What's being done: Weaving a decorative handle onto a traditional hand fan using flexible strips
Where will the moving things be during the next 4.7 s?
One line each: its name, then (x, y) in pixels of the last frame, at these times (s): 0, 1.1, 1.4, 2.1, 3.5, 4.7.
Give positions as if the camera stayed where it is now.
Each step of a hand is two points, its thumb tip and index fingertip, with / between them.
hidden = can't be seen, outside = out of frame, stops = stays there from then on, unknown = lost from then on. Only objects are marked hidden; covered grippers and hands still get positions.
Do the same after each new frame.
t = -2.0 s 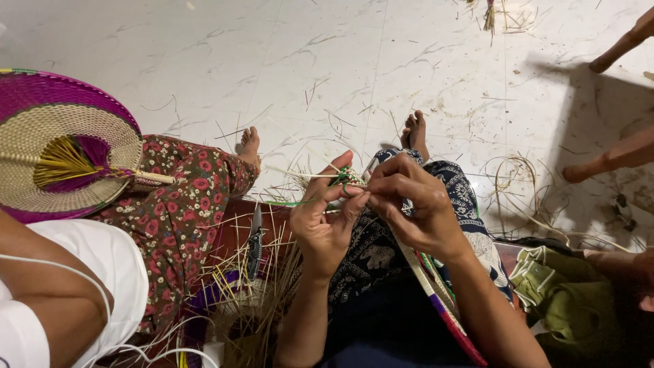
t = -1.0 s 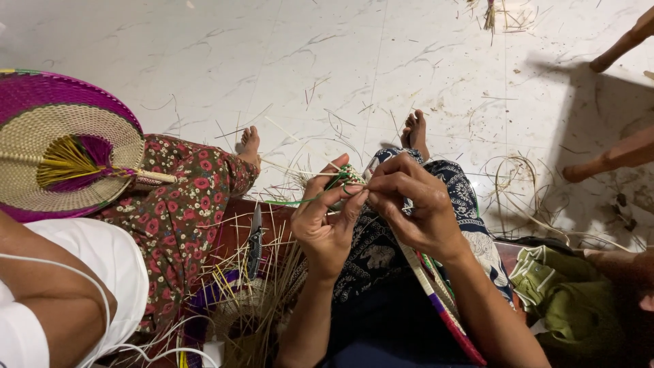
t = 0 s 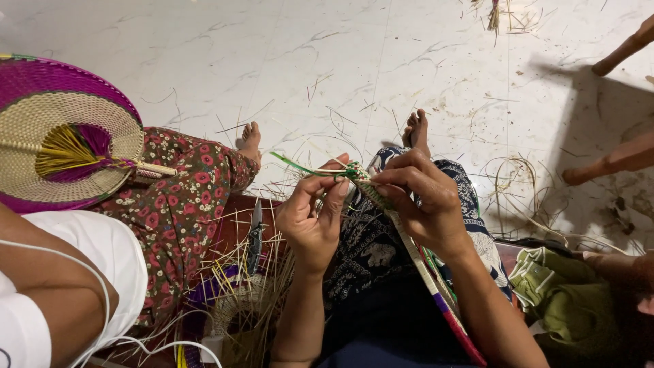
round woven fan with green-and-cream braided handle: (421, 268) (432, 267) (432, 268) (448, 268) (432, 262) (422, 259)
left hand: (348, 182)/(343, 181) (368, 179)/(361, 176) (367, 177)/(360, 175) (379, 181)/(370, 166) (362, 173)/(352, 161) (379, 197)/(370, 198)
right hand: (377, 182)/(372, 180) (376, 181)/(377, 178) (381, 190)/(384, 192) (405, 228)/(405, 229) (382, 183)/(377, 176) (373, 180)/(371, 176)

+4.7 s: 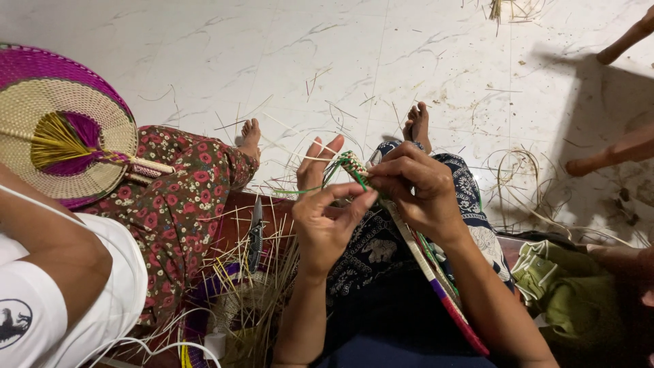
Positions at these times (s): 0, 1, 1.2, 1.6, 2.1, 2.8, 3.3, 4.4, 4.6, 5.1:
round woven fan with green-and-cream braided handle: (422, 256) (419, 259) (419, 258) (421, 258) (422, 260) (426, 265) (429, 264) (452, 253) (457, 252) (477, 244)
left hand: (378, 194)/(368, 195) (353, 173)/(343, 176) (353, 172)/(345, 176) (350, 170)/(343, 169) (354, 172)/(346, 174) (365, 182)/(356, 182) (369, 182)/(357, 183) (421, 182)/(407, 153) (424, 174)/(409, 145) (453, 159)/(444, 126)
right hand: (372, 176)/(369, 172) (373, 175)/(367, 176) (372, 175)/(366, 177) (367, 184)/(368, 180) (369, 186)/(371, 182) (370, 189)/(374, 187) (399, 204)/(399, 203) (442, 201)/(441, 207) (462, 196)/(456, 202) (548, 180)/(533, 174)

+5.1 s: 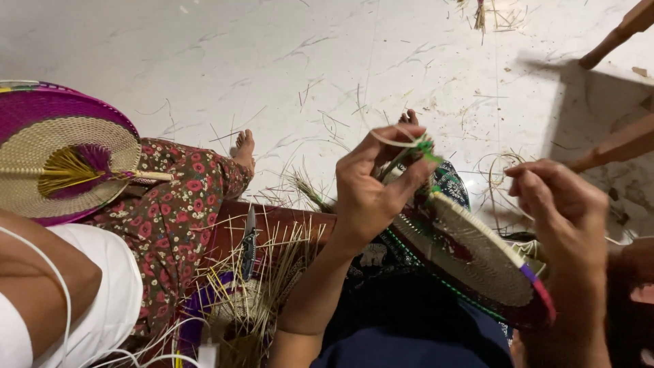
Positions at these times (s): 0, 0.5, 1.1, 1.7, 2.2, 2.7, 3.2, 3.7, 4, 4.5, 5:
round woven fan with green-and-cream braided handle: (462, 243) (463, 244) (459, 244) (461, 239) (459, 235) (459, 235) (459, 235) (459, 236) (458, 238) (444, 252) (454, 241)
left hand: (436, 161)/(427, 131) (446, 165)/(444, 136) (440, 164)/(417, 111) (452, 148)/(419, 118) (467, 141)/(414, 95) (457, 140)/(428, 103) (456, 136)/(433, 96) (454, 140)/(422, 93) (450, 144)/(427, 117) (441, 226)/(420, 199) (442, 153)/(452, 136)
right hand: (532, 180)/(519, 175) (499, 219)/(491, 210) (479, 232)/(476, 210) (478, 215)/(475, 192) (477, 216)/(476, 194) (479, 216)/(476, 193) (477, 216)/(475, 194) (476, 217)/(475, 194) (474, 222)/(471, 199) (466, 283)/(464, 267) (483, 194)/(477, 174)

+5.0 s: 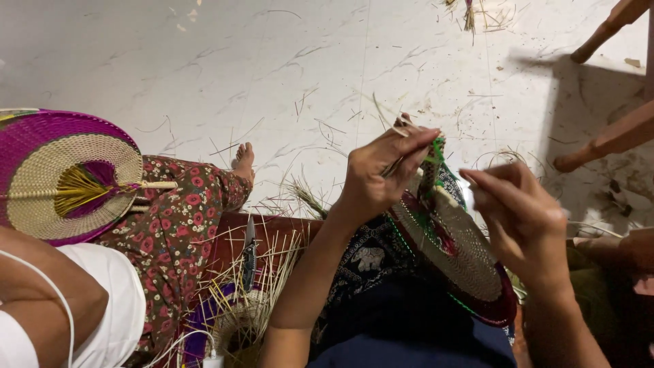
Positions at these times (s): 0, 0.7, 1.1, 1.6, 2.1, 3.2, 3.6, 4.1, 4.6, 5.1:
left hand: (427, 151)/(434, 135) (421, 143)/(426, 125) (422, 144)/(423, 124) (415, 148)/(416, 126) (411, 151)/(411, 130) (412, 150)/(414, 136) (415, 149)/(419, 130) (412, 143)/(420, 123) (417, 143)/(425, 125) (420, 145)/(421, 132)
right hand: (470, 190)/(462, 170) (449, 164)/(441, 141) (444, 155)/(436, 137) (443, 152)/(432, 138) (440, 153)/(428, 140) (446, 149)/(426, 141) (449, 165)/(442, 150) (444, 165)/(439, 144) (444, 159)/(437, 139) (434, 156)/(431, 147)

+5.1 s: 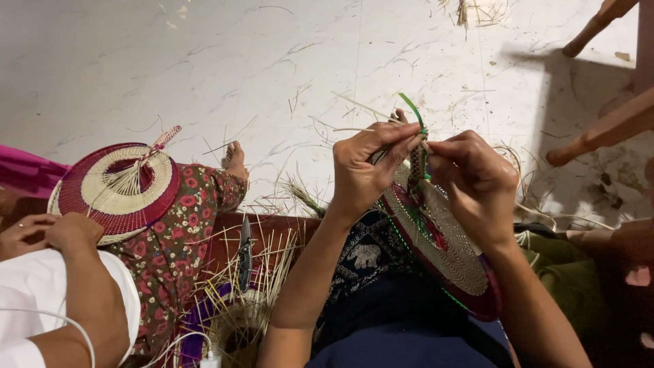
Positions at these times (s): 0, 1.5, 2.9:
round woven fan with green-and-cream braided handle: (435, 231) (435, 244) (429, 245)
left hand: (418, 146)/(418, 133) (390, 158)/(389, 145) (402, 186)/(389, 184)
right hand: (431, 157)/(428, 148) (409, 166)/(408, 164) (399, 170)/(399, 163)

